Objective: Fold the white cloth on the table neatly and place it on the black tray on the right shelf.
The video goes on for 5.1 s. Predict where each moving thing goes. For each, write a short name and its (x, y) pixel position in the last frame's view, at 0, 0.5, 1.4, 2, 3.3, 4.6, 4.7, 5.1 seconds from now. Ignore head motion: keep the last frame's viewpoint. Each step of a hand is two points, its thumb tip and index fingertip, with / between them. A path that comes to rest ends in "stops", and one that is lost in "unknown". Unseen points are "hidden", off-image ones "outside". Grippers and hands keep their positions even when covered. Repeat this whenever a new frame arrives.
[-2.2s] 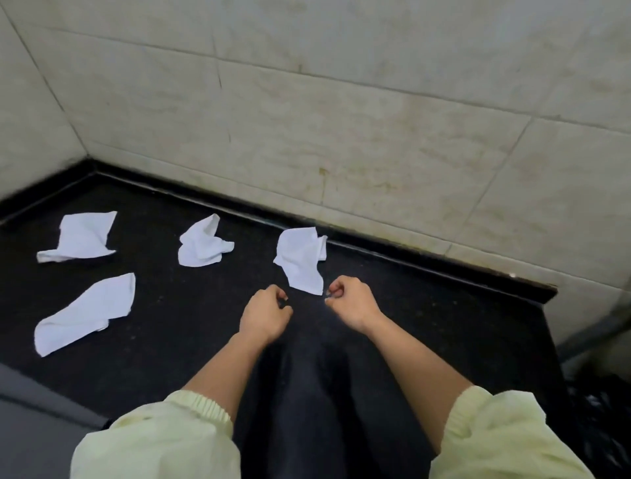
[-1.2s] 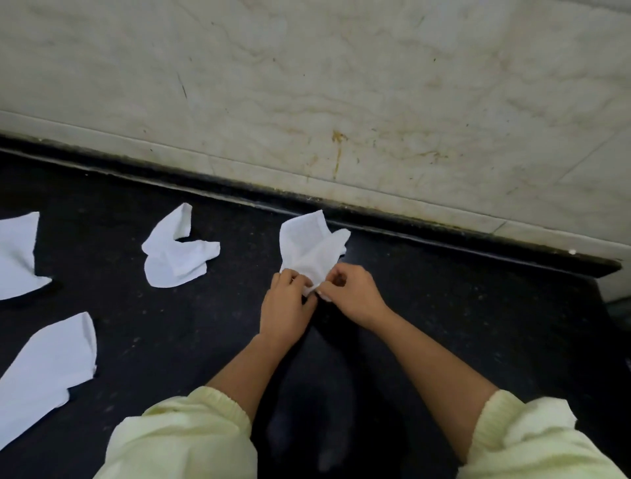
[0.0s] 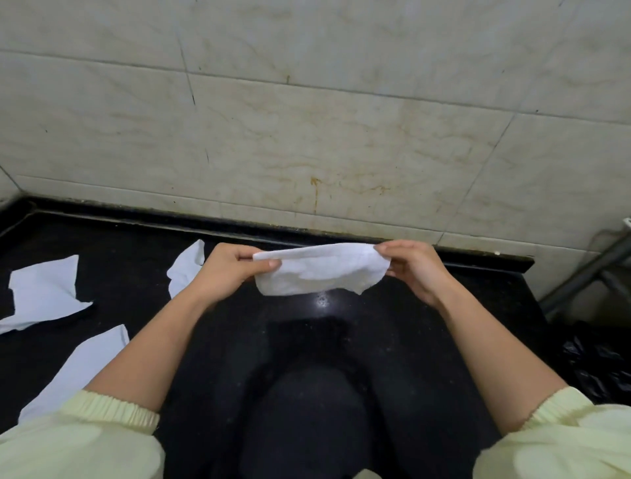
white cloth: (321, 268) (314, 370) (312, 359) (312, 357) (306, 361) (279, 363) (280, 364) (285, 365)
left hand: (280, 263)/(277, 267) (275, 385)/(258, 392) (269, 342)/(259, 359) (285, 377)/(274, 366) (261, 383)/(260, 373) (239, 370)/(245, 376) (244, 367)/(246, 376) (269, 372)/(263, 379)
right hand: (377, 252)/(374, 251) (364, 363)/(360, 363) (356, 335)/(358, 337) (354, 368)/(356, 375) (353, 352)/(353, 349) (298, 355)/(290, 356) (309, 354)/(302, 354) (305, 368)/(309, 363)

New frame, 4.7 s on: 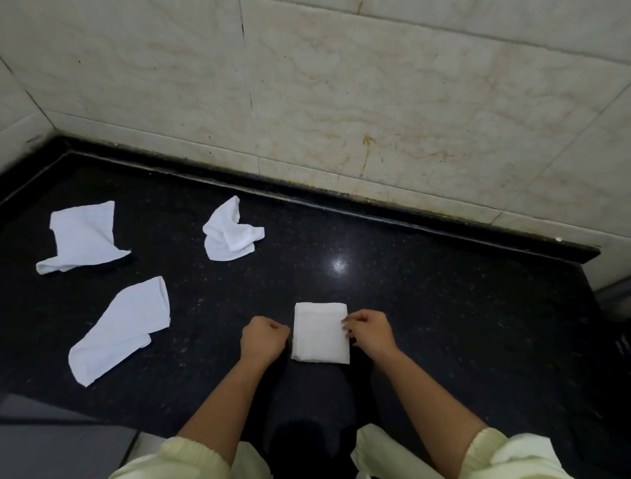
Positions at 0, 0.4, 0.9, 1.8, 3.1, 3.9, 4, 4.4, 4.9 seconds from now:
white cloth: (320, 333) (325, 335) (357, 322) outside outside outside outside outside hidden
left hand: (282, 331)/(284, 340) (307, 338)/(301, 345) (336, 326)/(342, 322) outside outside outside outside outside (532, 393)/(515, 377)
right hand: (348, 325)/(342, 325) (344, 339)/(347, 334) (377, 327)/(371, 319) outside outside outside outside outside (565, 388)/(556, 360)

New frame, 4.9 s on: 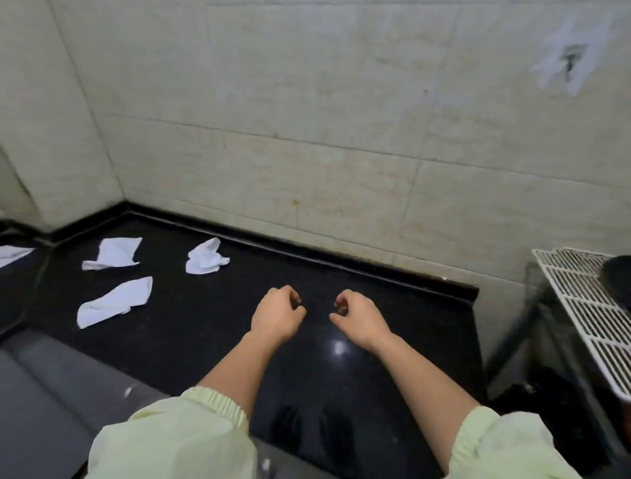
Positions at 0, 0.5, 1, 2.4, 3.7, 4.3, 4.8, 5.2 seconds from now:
white cloth: (205, 258) (205, 258) (205, 258) (212, 255) (258, 285) (250, 318) (253, 309) (257, 308)
left hand: (301, 307)/(299, 302) (192, 302)/(190, 292) (177, 282)/(177, 277) (186, 238)/(190, 238) (226, 290)/(225, 287) (221, 322)/(216, 320) (216, 292)/(215, 303) (224, 284)/(225, 291)
right hand: (330, 313)/(335, 302) (224, 305)/(232, 292) (206, 279)/(210, 271) (227, 241)/(225, 241) (283, 288)/(280, 289) (266, 353)/(267, 351) (281, 309)/(282, 308) (290, 297)/(290, 299)

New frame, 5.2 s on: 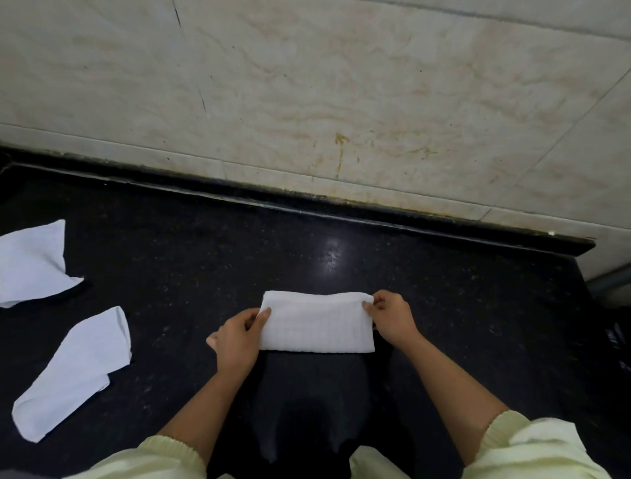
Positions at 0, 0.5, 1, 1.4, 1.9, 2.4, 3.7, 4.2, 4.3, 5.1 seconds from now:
white cloth: (317, 322) (317, 320) (316, 323) (317, 325) (320, 342) (315, 349) (286, 347) stops
left hand: (263, 305)/(267, 314) (265, 306)/(259, 302) (281, 335)/(268, 318) (278, 339)/(258, 336) (274, 358)/(264, 370) (268, 361)/(265, 370) (268, 359)/(262, 369) (264, 359)/(258, 368) (264, 357)/(258, 367) (271, 347)/(259, 362)
right hand: (366, 302)/(368, 306) (368, 303)/(372, 304) (362, 333)/(373, 343) (364, 340)/(372, 346) (371, 355)/(382, 360) (366, 349)/(366, 350) (312, 347)/(305, 353) (312, 379)/(312, 373) (314, 378)/(312, 373) (313, 351)/(319, 348)

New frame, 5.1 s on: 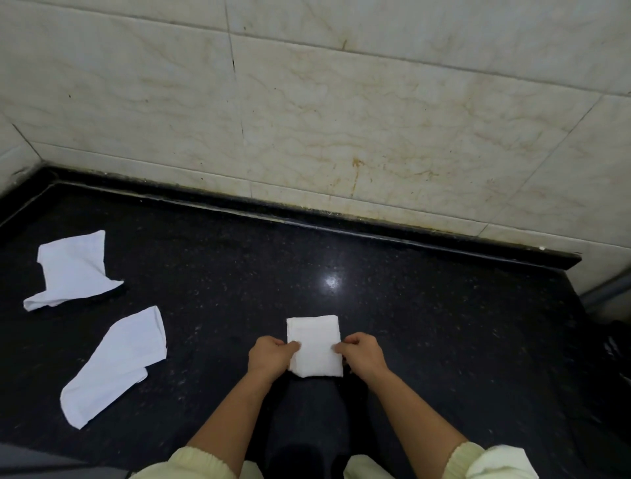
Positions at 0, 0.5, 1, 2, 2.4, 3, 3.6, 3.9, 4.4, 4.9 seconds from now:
white cloth: (314, 346) (337, 357) (454, 356) outside outside outside outside outside outside hidden
left hand: (297, 344)/(287, 355) (319, 353)/(323, 343) (465, 365)/(466, 340) outside outside outside outside outside (575, 385)/(557, 372) (323, 459)/(307, 445)
right hand: (335, 348)/(339, 347) (361, 360)/(355, 352) (519, 385)/(513, 363) outside outside outside outside outside (628, 388)/(604, 349) (375, 435)/(359, 391)

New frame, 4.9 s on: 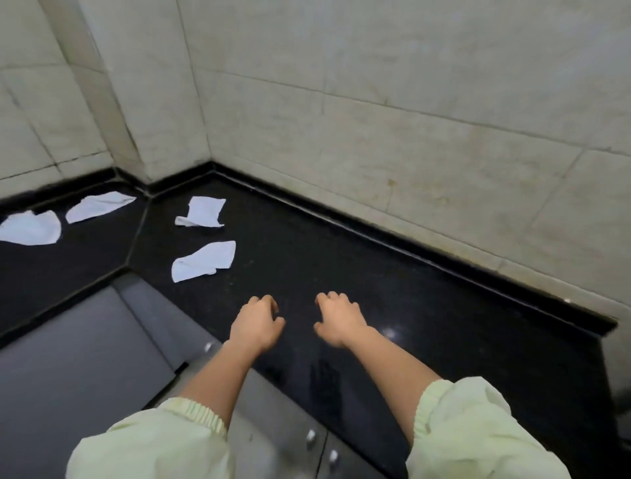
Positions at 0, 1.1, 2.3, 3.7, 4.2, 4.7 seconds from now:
white cloth: (204, 261) (200, 255) (248, 241) (255, 268) (244, 262) (237, 260)
left hand: (280, 315)/(275, 308) (181, 266)/(170, 262) (234, 221)/(240, 223) (230, 258)/(226, 246) (225, 261)/(225, 260) (226, 261)/(226, 260)
right hand: (317, 320)/(319, 298) (213, 263)/(215, 259) (283, 240)/(276, 237) (282, 275)/(288, 274) (256, 255)/(262, 252) (233, 261)/(235, 257)

